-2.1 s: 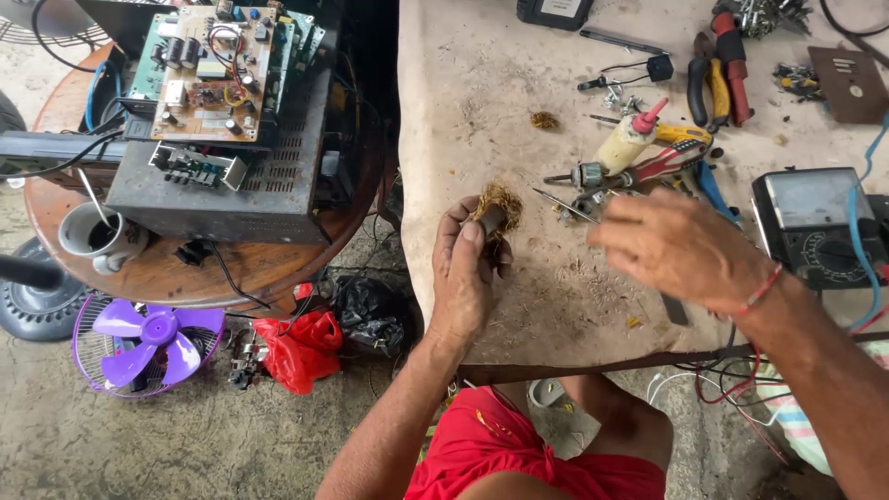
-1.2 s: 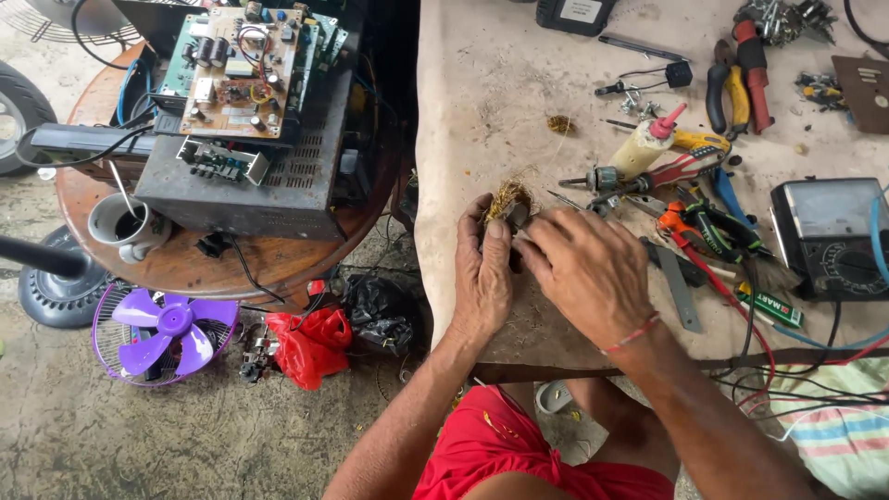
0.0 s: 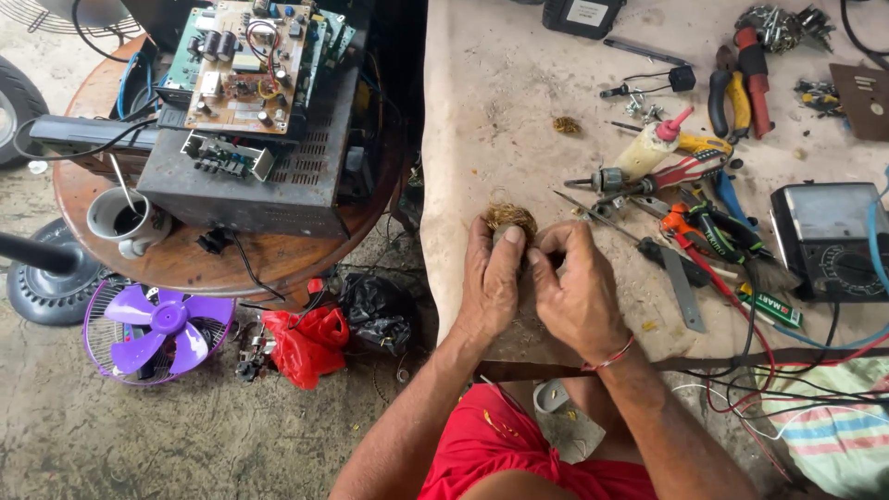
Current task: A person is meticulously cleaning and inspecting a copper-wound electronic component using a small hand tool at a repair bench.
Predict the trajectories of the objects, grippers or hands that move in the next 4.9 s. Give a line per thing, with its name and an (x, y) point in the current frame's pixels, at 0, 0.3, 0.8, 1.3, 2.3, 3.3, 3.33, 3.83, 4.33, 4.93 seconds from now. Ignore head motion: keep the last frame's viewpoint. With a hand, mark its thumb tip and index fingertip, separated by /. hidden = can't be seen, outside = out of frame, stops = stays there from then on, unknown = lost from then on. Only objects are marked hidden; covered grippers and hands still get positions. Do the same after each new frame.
copper-wound motor stator: (511, 233) (518, 247) (529, 234) (548, 240) (554, 247) (551, 248) (547, 252) (536, 243) (476, 215) (482, 210)
left hand: (522, 228)/(504, 209) (503, 224)/(508, 214) (522, 228)/(525, 224) (593, 265)/(538, 223) (560, 278)/(539, 219) (562, 268)/(541, 211) (560, 270)/(539, 212) (552, 265)/(515, 212) (511, 225)/(441, 198) (465, 233)/(441, 198)
right hand: (534, 250)/(547, 243) (549, 249)/(551, 236) (553, 250)/(560, 237) (561, 249)/(581, 240) (559, 246)/(566, 242) (710, 209)/(712, 203) (715, 206)/(718, 199) (772, 196)/(792, 199) unknown

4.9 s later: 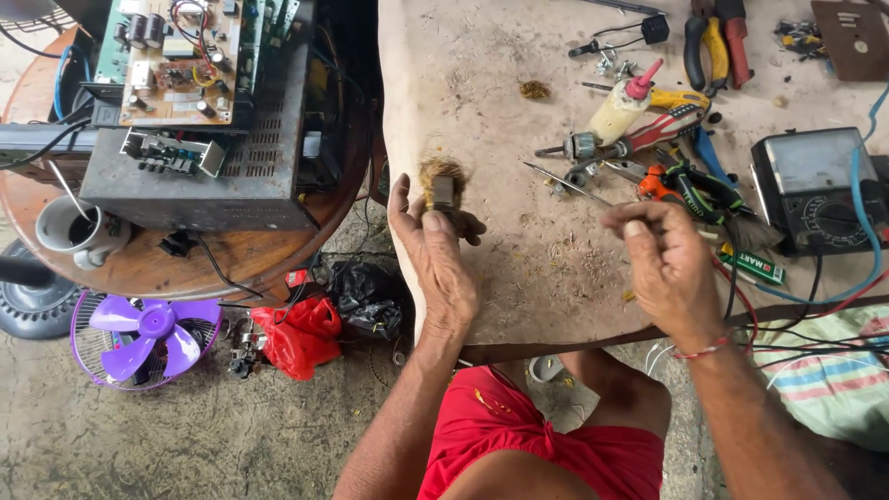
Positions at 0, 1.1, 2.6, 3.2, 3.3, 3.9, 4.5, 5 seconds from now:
copper-wound motor stator: (442, 192) (510, 221) (531, 235) (528, 239) (530, 242) (534, 239) stops
left hand: (422, 219)/(399, 182) (536, 248)/(478, 192) (562, 275)/(491, 187) (562, 280)/(506, 193) (563, 282)/(505, 192) (567, 287)/(509, 198) (571, 282)/(507, 197) (573, 281)/(507, 196)
right hand: (628, 228)/(619, 216) (521, 216)/(522, 205) (576, 218)/(563, 210) (558, 234)/(544, 235) (559, 238)/(547, 236) (551, 240)/(544, 233) (596, 209)/(593, 212) (585, 238)/(577, 230)

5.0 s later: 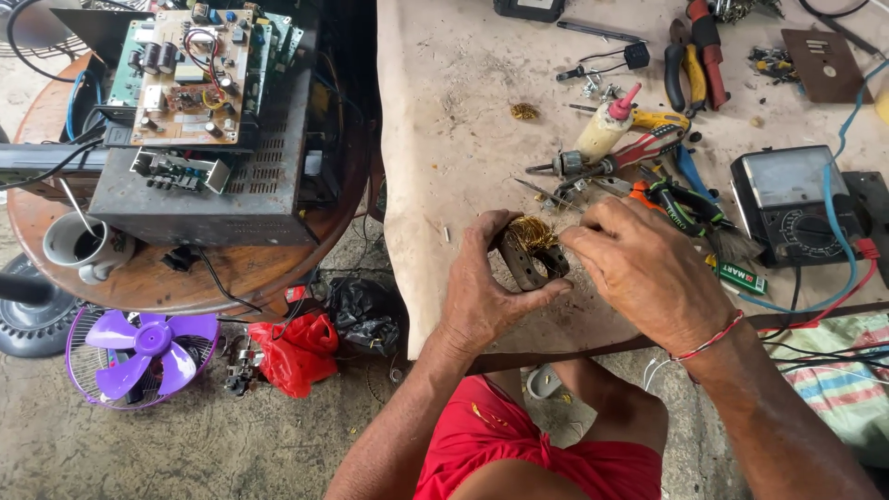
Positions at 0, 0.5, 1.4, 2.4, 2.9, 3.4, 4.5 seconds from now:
copper-wound motor stator: (532, 251) (529, 252) (525, 253) (518, 250) (525, 250) (517, 246) (499, 222)
left hand: (564, 290)/(501, 210) (563, 289)/(503, 209) (563, 290)/(501, 210) (558, 286)/(490, 212) (560, 288)/(490, 213) (561, 288)/(490, 213) (470, 225)/(475, 209)
right hand: (575, 249)/(568, 241) (556, 252)/(557, 247) (547, 253)/(558, 256) (539, 257)/(542, 252) (552, 245)/(557, 246) (538, 245)/(537, 242) (575, 268)/(573, 255)

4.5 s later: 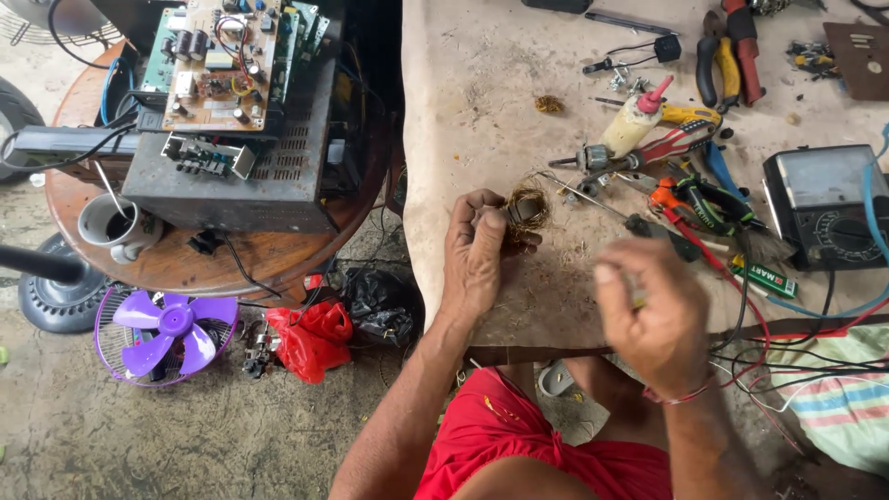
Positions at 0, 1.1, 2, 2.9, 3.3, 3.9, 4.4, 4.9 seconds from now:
copper-wound motor stator: (521, 214) (500, 208) (516, 224) (487, 219) (466, 202) (483, 196) (502, 202) (499, 207)
left hand: (492, 215)/(496, 200) (457, 194)/(462, 190) (480, 193)/(511, 201) (444, 187)/(487, 202) (434, 201)/(444, 203) (465, 207)/(465, 197) (493, 215)/(490, 202) (473, 207)/(482, 197)
right hand: (598, 262)/(596, 249) (527, 229)/(526, 218) (578, 235)/(585, 221) (695, 189)/(713, 179) (642, 233)/(634, 227) (608, 234)/(597, 217) (527, 212)/(534, 210) (555, 264)/(561, 271)

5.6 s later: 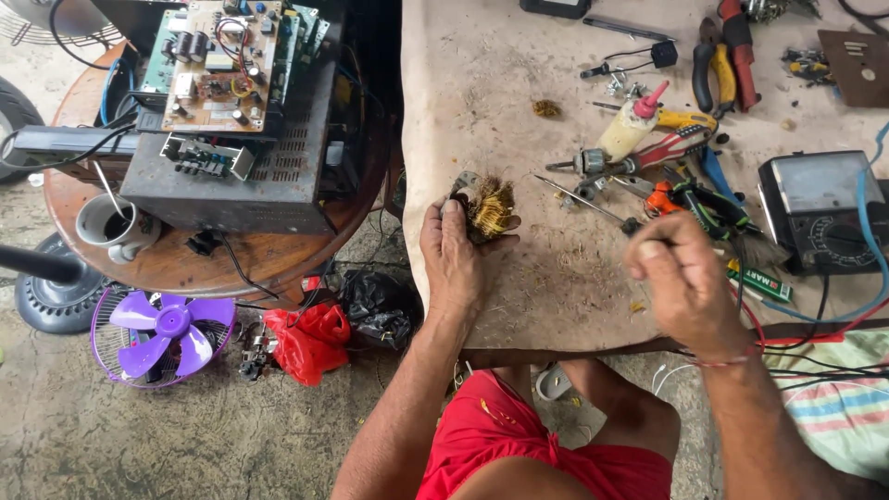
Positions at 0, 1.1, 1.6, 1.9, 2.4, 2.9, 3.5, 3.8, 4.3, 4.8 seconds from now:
copper-wound motor stator: (482, 207) (443, 199) (485, 203) (486, 205) (498, 207) (504, 218) (488, 218) (486, 213) (488, 211) (494, 208)
left hand: (451, 202)/(467, 195) (417, 220)/(412, 204) (469, 219)/(458, 199) (469, 219)/(460, 199) (485, 224)/(470, 201) (480, 219)/(475, 199) (449, 207)/(463, 200) (449, 202)/(466, 206) (450, 211)/(460, 194) (482, 224)/(473, 197)
right hand: (646, 243)/(635, 247) (614, 248)/(607, 244) (653, 229)/(649, 220) (618, 208)/(604, 203) (517, 225)/(524, 222) (546, 278)/(545, 282) (614, 255)/(605, 257) (683, 246)/(682, 236) (756, 208)/(736, 200) (521, 214)/(519, 218)

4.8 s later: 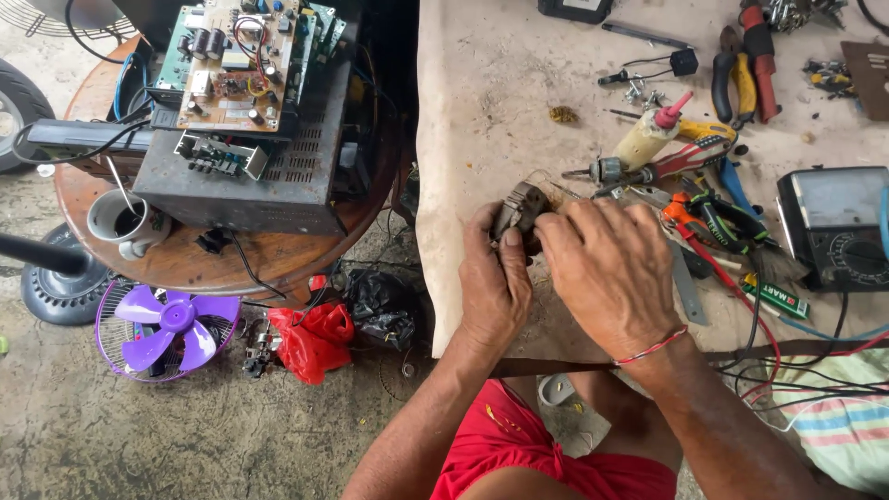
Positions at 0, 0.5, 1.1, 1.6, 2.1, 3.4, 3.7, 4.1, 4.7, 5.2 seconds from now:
copper-wound motor stator: (521, 215) (541, 221) (551, 221) (518, 220) (530, 220) (510, 211) (484, 212) (488, 209) (515, 215) (519, 224)
left hand: (508, 231)/(498, 203) (528, 232)/(514, 201) (548, 248)/(533, 212) (485, 216)/(497, 201) (538, 219)/(521, 190) (467, 199)/(527, 205) (441, 209)/(505, 200) (447, 212)/(508, 208) (484, 219)/(547, 237) (474, 217)/(551, 232)
right hand: (548, 222)/(545, 226) (562, 233)/(570, 235) (562, 240)/(564, 236) (605, 235)/(595, 224) (560, 218)/(555, 213) (802, 211)/(802, 221) (621, 231)/(614, 228) (623, 203)/(612, 189) (580, 219)/(568, 221) (605, 221)/(598, 205)

